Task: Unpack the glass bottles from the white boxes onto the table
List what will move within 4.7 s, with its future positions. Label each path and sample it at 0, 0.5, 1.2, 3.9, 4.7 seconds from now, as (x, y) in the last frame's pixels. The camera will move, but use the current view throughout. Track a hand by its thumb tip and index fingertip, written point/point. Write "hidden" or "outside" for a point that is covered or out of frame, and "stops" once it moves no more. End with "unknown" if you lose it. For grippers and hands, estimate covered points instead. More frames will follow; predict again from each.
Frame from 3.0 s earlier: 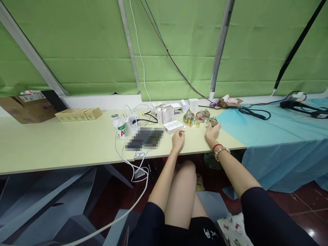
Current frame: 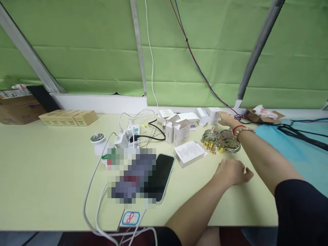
white printed box: (215, 117) (214, 118) (211, 156) (212, 149) (212, 148)
left hand: (250, 173)/(242, 179) (249, 175)/(241, 181) (251, 178)/(241, 181) (257, 183)/(248, 185) (252, 183)/(243, 185)
right hand: (220, 120)/(217, 113) (217, 118)/(215, 114) (215, 154)/(208, 146) (221, 148)/(226, 148) (224, 146)/(230, 142)

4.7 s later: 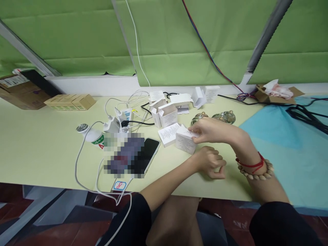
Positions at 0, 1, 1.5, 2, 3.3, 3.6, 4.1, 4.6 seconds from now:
white printed box: (186, 140) (196, 141) (196, 141) (198, 140) (198, 139) (198, 138) (199, 139) (195, 137)
left hand: (223, 169)/(216, 169) (185, 122)/(193, 132) (187, 119)/(192, 129) (187, 120)/(195, 130) (184, 119)/(191, 127) (184, 118)/(190, 128) (187, 118)/(193, 129) (181, 116)/(188, 125)
right hand: (199, 137)/(204, 135) (203, 134)/(205, 137) (199, 128)/(200, 134) (198, 130)/(201, 133) (209, 139)/(200, 132) (209, 132)/(206, 134) (202, 133)/(197, 135) (200, 129)/(193, 131)

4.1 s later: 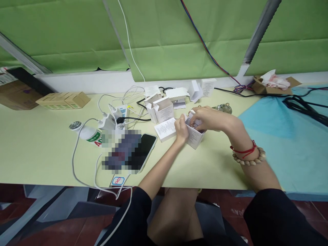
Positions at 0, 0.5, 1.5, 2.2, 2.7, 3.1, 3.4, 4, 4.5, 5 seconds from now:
white printed box: (194, 133) (190, 131) (190, 127) (189, 126) (191, 126) (190, 126) (190, 126) (190, 135) (184, 151) (183, 148)
small glass vial: hidden hidden (199, 108) (201, 96) (232, 127) (214, 133) (209, 132) (209, 132) hidden hidden
small silver cap: hidden hidden (241, 166) (241, 166) (241, 166) (241, 166) (241, 166) (200, 146) (199, 136) (200, 134)
left hand: (181, 112)/(188, 123) (175, 111)/(183, 119) (181, 115)/(180, 124) (180, 115)/(178, 123) (184, 114)/(182, 122) (183, 115)/(181, 122) (182, 114)/(181, 123) (182, 123)/(184, 129) (172, 145)/(180, 144) (171, 145)/(180, 139)
right hand: (196, 127)/(192, 130) (195, 123)/(188, 125) (200, 107)/(201, 108) (204, 95)/(202, 92) (235, 128)/(232, 124) (215, 138)/(213, 133) (225, 153)/(229, 149) (201, 146)/(200, 145) (198, 136)/(196, 135) (200, 135)/(199, 134)

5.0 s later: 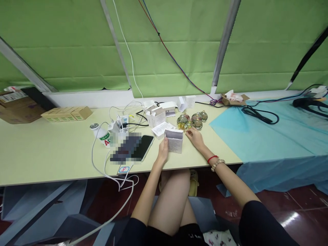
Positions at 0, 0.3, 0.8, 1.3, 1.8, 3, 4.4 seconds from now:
white cardboard insert: hidden hidden hidden hidden (176, 135) (177, 131) (184, 135)
left hand: (165, 137)/(172, 137) (166, 139)/(172, 138) (167, 139)/(173, 138) (180, 145)/(173, 137) (182, 147)/(175, 138) (173, 144)/(173, 134) (169, 143)/(166, 134)
right hand: (187, 134)/(186, 134) (187, 134)/(187, 136) (188, 134)/(187, 136) (194, 127)/(190, 126) (179, 136)/(176, 138) (174, 139)/(175, 140) (207, 109)/(208, 101)

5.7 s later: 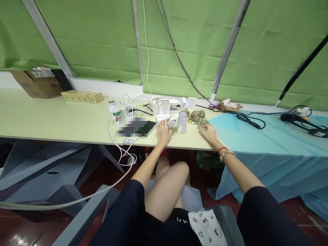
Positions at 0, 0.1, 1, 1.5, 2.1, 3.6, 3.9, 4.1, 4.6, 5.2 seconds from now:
white printed box: (171, 124) (170, 123) (171, 124) (171, 124) (170, 124) (161, 116) (178, 122) (171, 114) (165, 117) (165, 117)
white cardboard insert: (182, 122) (182, 122) (182, 122) (182, 122) (182, 122) (193, 121) (194, 121) (195, 121) (194, 122) (181, 128)
left hand: (169, 128)/(168, 120) (169, 128)/(168, 120) (169, 127)/(168, 120) (170, 127)/(168, 120) (170, 127)/(168, 119) (164, 120)/(163, 123) (169, 127)/(171, 118) (166, 123)/(168, 114) (168, 125)/(169, 114) (178, 128)/(175, 135)
right hand: (201, 128)/(202, 130) (200, 129)/(201, 129) (204, 127)/(205, 134) (205, 126)/(203, 129) (204, 127)/(202, 132) (195, 126)/(197, 124) unknown

